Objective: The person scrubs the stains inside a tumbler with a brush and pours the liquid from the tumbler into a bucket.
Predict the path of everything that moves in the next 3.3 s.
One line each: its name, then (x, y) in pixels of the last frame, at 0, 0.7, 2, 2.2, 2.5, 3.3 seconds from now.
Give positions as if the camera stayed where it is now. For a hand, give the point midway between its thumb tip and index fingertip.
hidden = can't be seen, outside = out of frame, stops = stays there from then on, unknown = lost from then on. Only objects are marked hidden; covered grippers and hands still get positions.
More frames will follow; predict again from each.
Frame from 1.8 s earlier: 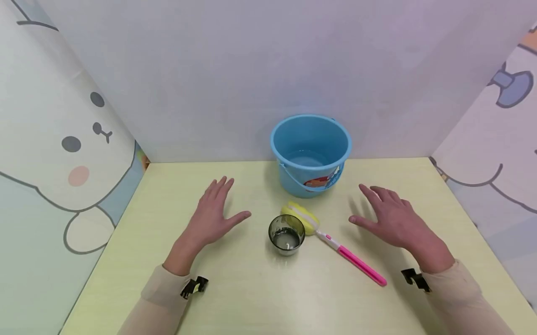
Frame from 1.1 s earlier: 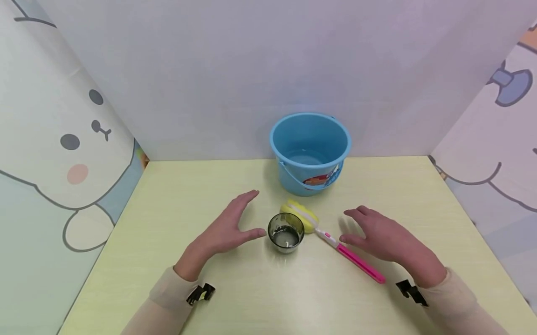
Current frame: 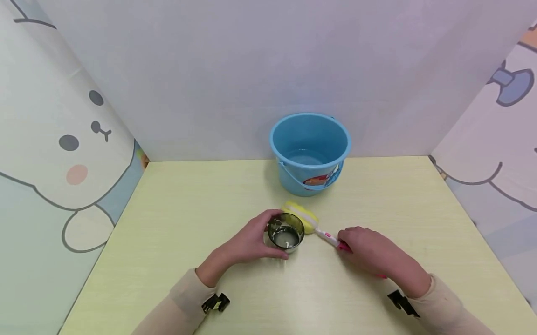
yellow sponge brush with pink handle: (332, 240) (337, 230) (358, 202) (353, 202) (344, 200) (320, 199)
right hand: (346, 256) (350, 242) (372, 210) (371, 207) (367, 202) (337, 201)

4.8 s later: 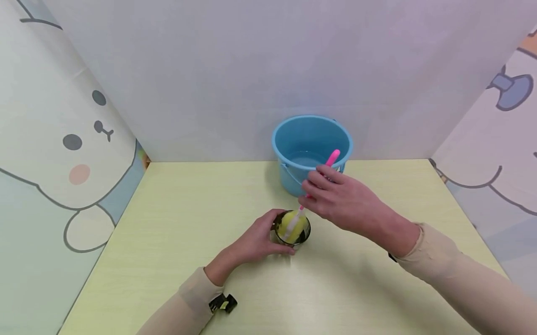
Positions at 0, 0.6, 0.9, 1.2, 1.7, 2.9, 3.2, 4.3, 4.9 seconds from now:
yellow sponge brush with pink handle: (308, 199) (308, 202) (309, 204) (308, 201) (313, 199) (315, 200) (313, 199) (321, 197) (322, 201)
right hand: (317, 199) (317, 203) (316, 204) (315, 202) (322, 201) (324, 204) (322, 203) (331, 199) (331, 204)

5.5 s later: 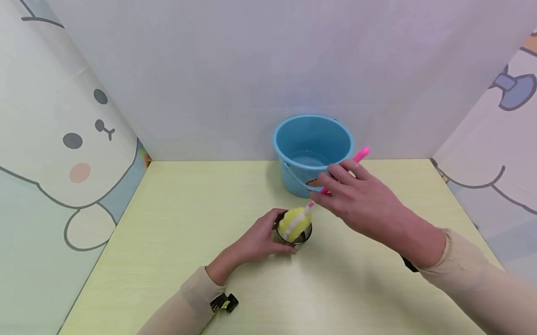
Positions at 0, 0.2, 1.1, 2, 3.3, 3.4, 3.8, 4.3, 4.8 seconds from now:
yellow sponge brush with pink handle: (318, 197) (319, 195) (331, 192) (331, 201) (321, 199) (321, 199) (322, 197) (329, 193) (342, 192)
right hand: (326, 201) (326, 198) (341, 194) (342, 204) (330, 204) (331, 205) (332, 200) (341, 195) (357, 193)

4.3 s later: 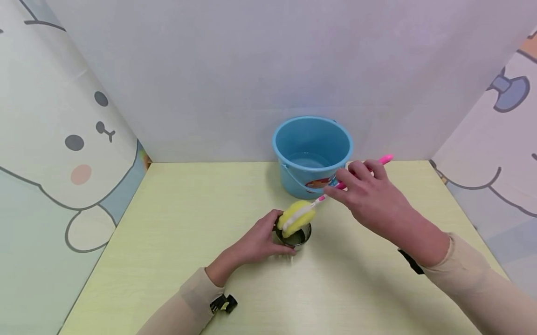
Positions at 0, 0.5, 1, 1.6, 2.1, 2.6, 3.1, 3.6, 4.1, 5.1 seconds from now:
yellow sponge brush with pink handle: (328, 195) (341, 193) (353, 196) (361, 202) (366, 205) (374, 205) (378, 207) (374, 215) (369, 218) (364, 225)
right hand: (339, 197) (355, 194) (368, 200) (372, 208) (377, 211) (385, 211) (388, 214) (384, 220) (377, 223) (373, 231)

